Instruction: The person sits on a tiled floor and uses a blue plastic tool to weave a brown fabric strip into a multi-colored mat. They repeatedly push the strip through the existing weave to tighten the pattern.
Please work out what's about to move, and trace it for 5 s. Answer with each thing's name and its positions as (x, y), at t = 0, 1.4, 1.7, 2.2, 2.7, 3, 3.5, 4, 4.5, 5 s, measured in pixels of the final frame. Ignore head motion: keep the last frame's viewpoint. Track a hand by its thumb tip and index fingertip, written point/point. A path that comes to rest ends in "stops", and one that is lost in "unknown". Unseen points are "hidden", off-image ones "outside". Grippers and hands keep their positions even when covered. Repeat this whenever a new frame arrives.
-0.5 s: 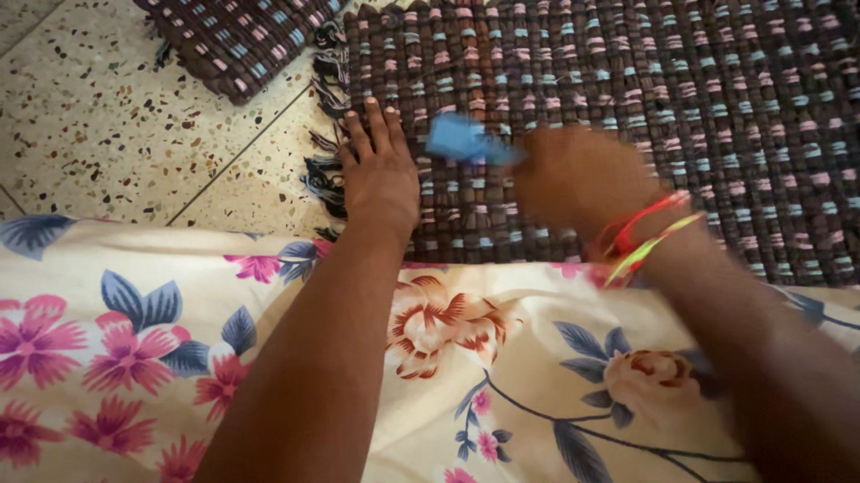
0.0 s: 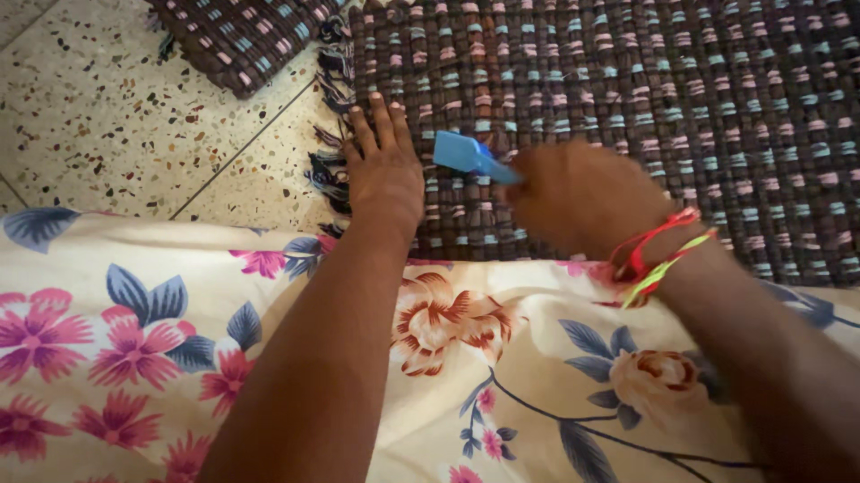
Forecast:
blue plastic brush: (476, 157) (537, 116) (495, 155) (559, 100) (566, 86) (492, 140) (535, 109) (571, 83) (528, 108) (477, 150)
left hand: (406, 168)/(391, 105) (405, 177)/(393, 99) (404, 176)/(391, 99) (407, 176)/(390, 101) (407, 183)/(393, 97) (419, 162)/(391, 93) (407, 183)/(393, 94) (410, 190)/(393, 95) (409, 183)/(395, 91) (408, 167)/(395, 87)
right hand: (520, 193)/(539, 188) (572, 135)/(609, 149) (547, 188)/(556, 186) (598, 129)/(618, 128) (603, 103)/(625, 110) (532, 180)/(545, 174) (572, 144)/(593, 144) (602, 105)/(623, 103) (565, 140)/(589, 138) (523, 183)/(535, 186)

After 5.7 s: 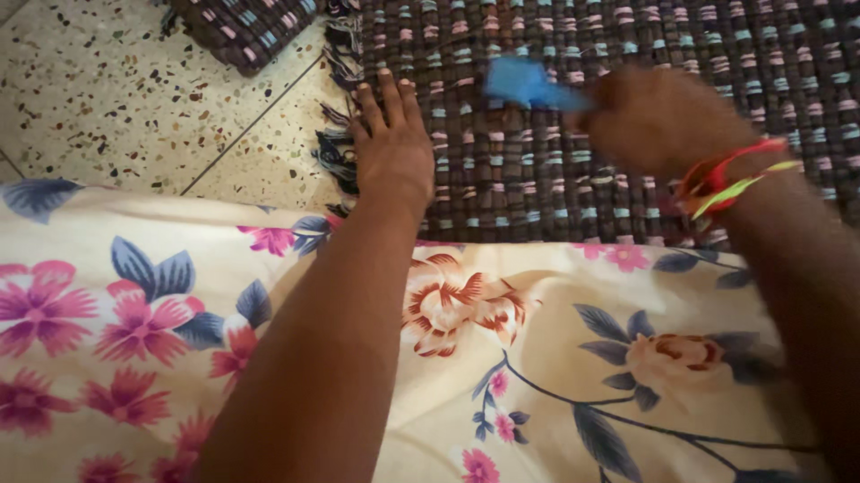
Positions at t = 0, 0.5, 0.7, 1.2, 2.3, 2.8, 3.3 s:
blue plastic brush: (536, 87) (471, 144) (540, 85) (488, 132) (477, 147) (467, 157) (477, 155)
left hand: (415, 177)/(400, 80) (411, 172)/(401, 85) (414, 177)/(398, 84) (414, 167)/(400, 85) (417, 179)/(402, 88) (415, 182)/(403, 90) (412, 189)/(399, 100)
right hand: (577, 120)/(604, 122) (514, 187)/(523, 174) (580, 124)/(599, 125) (534, 155)/(548, 162) (505, 184)/(535, 196) (502, 191)/(521, 196) (518, 186)/(543, 193)

